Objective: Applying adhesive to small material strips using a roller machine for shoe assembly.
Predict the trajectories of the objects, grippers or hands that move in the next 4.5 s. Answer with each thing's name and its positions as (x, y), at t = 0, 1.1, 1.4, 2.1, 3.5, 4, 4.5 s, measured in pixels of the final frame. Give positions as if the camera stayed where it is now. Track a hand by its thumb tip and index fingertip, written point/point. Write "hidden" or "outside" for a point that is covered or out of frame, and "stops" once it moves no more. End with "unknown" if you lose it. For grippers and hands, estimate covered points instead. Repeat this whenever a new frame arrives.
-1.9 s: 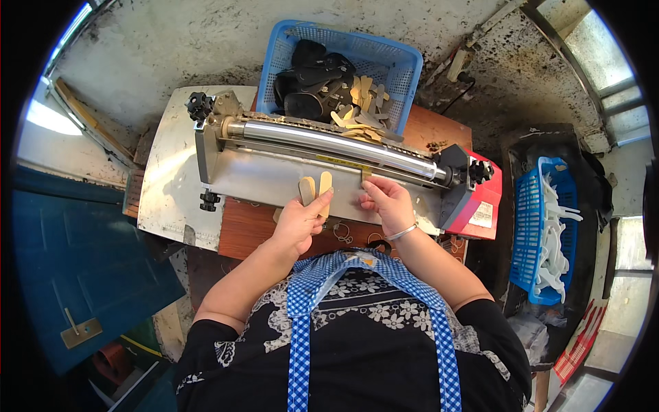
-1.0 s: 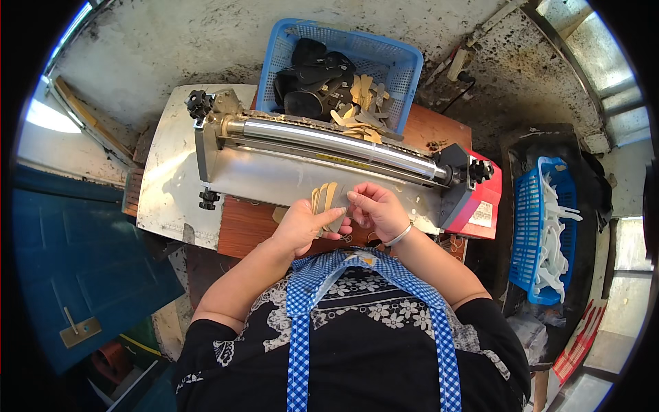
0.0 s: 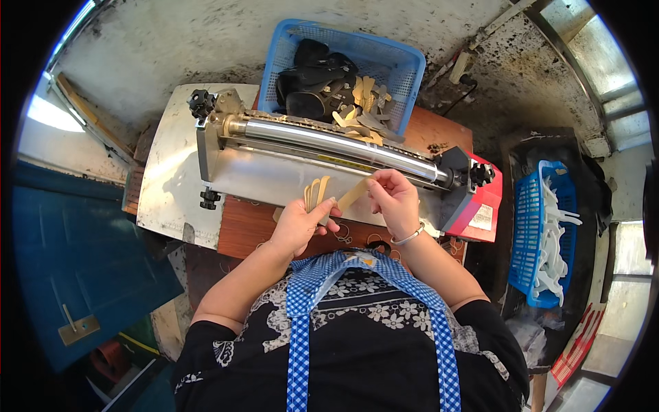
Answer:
tan rounded strip: hidden hidden hidden hidden (325, 196) (331, 198) (364, 178)
left hand: (330, 202)/(336, 207) (332, 204)/(339, 211) (316, 192)/(327, 194) (330, 202)/(333, 206) (331, 198)/(341, 202) (330, 201)/(338, 207) (321, 191)/(332, 197)
right hand: (371, 182)/(373, 181) (355, 190)/(355, 186) (365, 194)/(370, 195) (359, 186)/(356, 182) (347, 187)/(348, 186) (360, 184)/(360, 180) (365, 187)/(362, 194)

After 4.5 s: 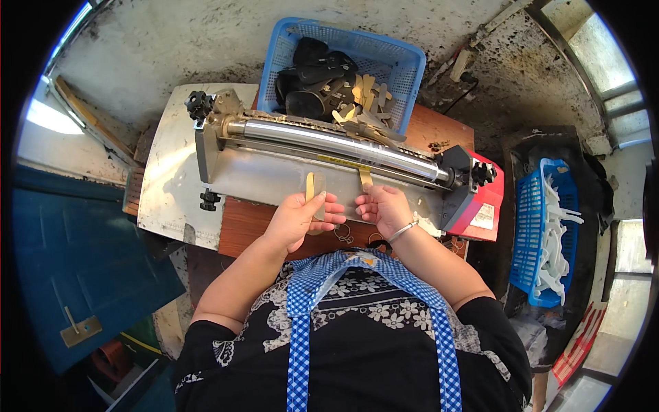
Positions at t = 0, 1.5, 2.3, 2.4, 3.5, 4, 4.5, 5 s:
left hand: (322, 192)/(333, 197) (299, 191)/(300, 185) (276, 189)/(280, 185) (275, 190)/(279, 186) (273, 194)/(276, 191) (273, 194)/(277, 190) (303, 145)/(304, 136) (360, 148)/(357, 146)
right hand: (367, 187)/(363, 194) (364, 119)/(384, 97) (382, 100)/(377, 82) (380, 105)/(379, 87) (364, 150)/(384, 146) (384, 132)/(380, 121) (395, 119)/(394, 116) (388, 160)/(384, 155)

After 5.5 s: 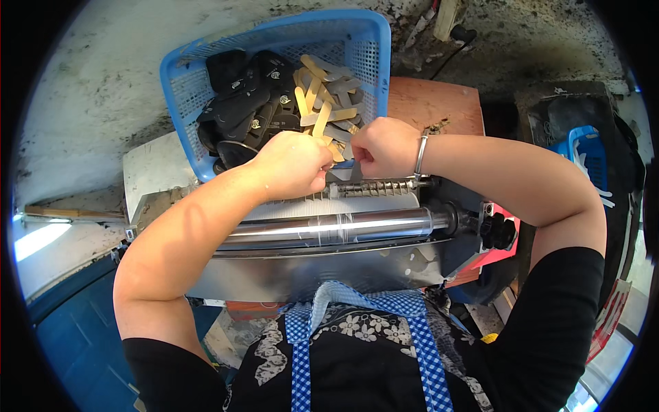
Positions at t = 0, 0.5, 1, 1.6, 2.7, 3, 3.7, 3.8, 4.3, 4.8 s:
thick bundle of grey-tan strips: hidden hidden hidden hidden hidden (492, 254) (327, 325) (311, 326) (287, 327) (250, 338)
grey rounded strip: (349, 150) (356, 100) hidden hidden hidden hidden hidden hidden hidden hidden
thin rubber band: hidden hidden hidden hidden hidden hidden hidden (315, 333) (292, 327) (333, 298)
left hand: (314, 175)/(316, 169) (298, 125)/(299, 117) (300, 153)/(307, 142) (358, 169)/(347, 170) (321, 295)/(325, 286) (326, 306)/(332, 294) (333, 319)/(353, 315) (331, 338)/(334, 314) (304, 348)/(291, 319) (272, 342)/(266, 329)
right hand: (369, 162)/(368, 158) (377, 99)/(380, 97) (481, 139)/(485, 126) (494, 293)/(493, 292) (438, 230)/(458, 229) (485, 256)/(492, 254) (351, 331)/(347, 329) (336, 333)/(332, 336) (314, 321)/(313, 322) (333, 300)/(337, 288)

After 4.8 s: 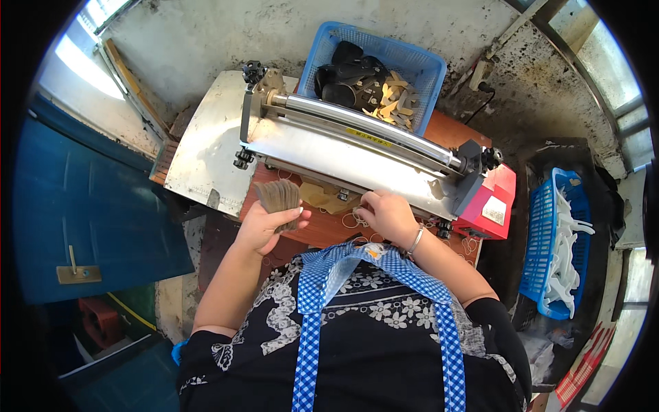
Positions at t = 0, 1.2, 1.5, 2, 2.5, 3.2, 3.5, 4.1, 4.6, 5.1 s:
thick bundle of grey-tan strips: (280, 200) (344, 159) (347, 163) (334, 155) (337, 156) (342, 158) (347, 160) (343, 160) stops
tan rounded strip: hidden hidden hidden hidden (374, 172) (399, 162) hidden hidden hidden hidden
left hand: (299, 211)/(299, 200) (361, 168)/(360, 161) (365, 169)/(364, 164) (355, 163)/(354, 155) (358, 165)/(357, 158) (362, 169)/(359, 163) (363, 172)/(361, 162) (358, 170)/(356, 161) (356, 161)/(355, 151) (359, 167)/(357, 158)
right hand: (360, 215)/(368, 206) (376, 180)/(373, 181) (369, 189)/(373, 189) (391, 170)/(391, 174) (374, 185)/(377, 195) (391, 165)/(389, 173) (367, 186)/(370, 194) (362, 185)/(366, 194) (390, 161)/(389, 170) (386, 163)/(382, 173)

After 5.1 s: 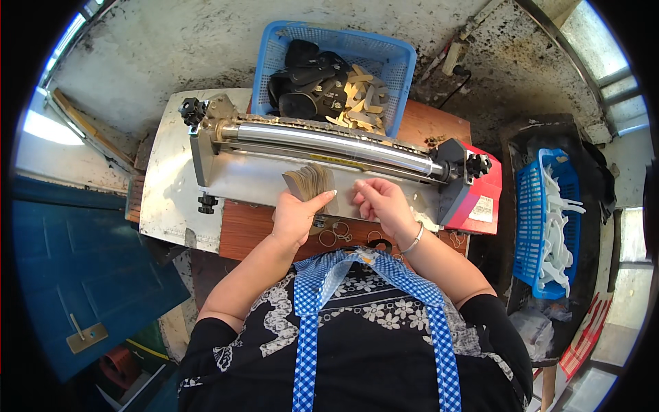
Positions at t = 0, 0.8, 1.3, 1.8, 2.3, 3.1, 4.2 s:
right hand: (360, 182)/(357, 191) (343, 209)/(346, 215) (341, 204)/(343, 212) (354, 192)/(354, 199) (340, 208)/(343, 214) (336, 218)/(343, 228) (338, 212)/(346, 222)

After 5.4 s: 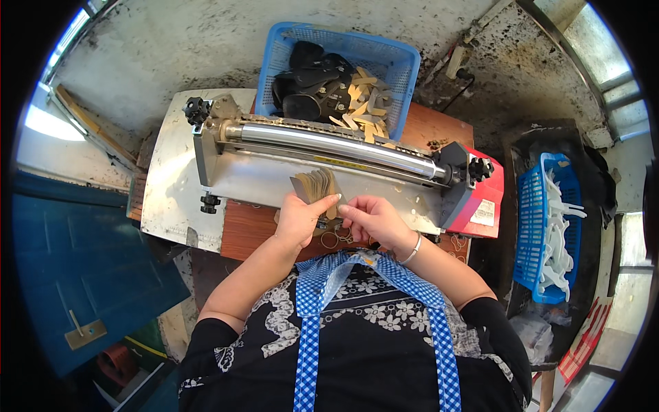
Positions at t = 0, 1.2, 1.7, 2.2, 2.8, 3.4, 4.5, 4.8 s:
right hand: (345, 206)/(346, 218) (346, 212)/(354, 219) (346, 207)/(347, 210) (339, 212)/(343, 221) (337, 217)/(340, 222) (347, 209)/(354, 218) (337, 217)/(341, 217) (348, 210)/(357, 214)

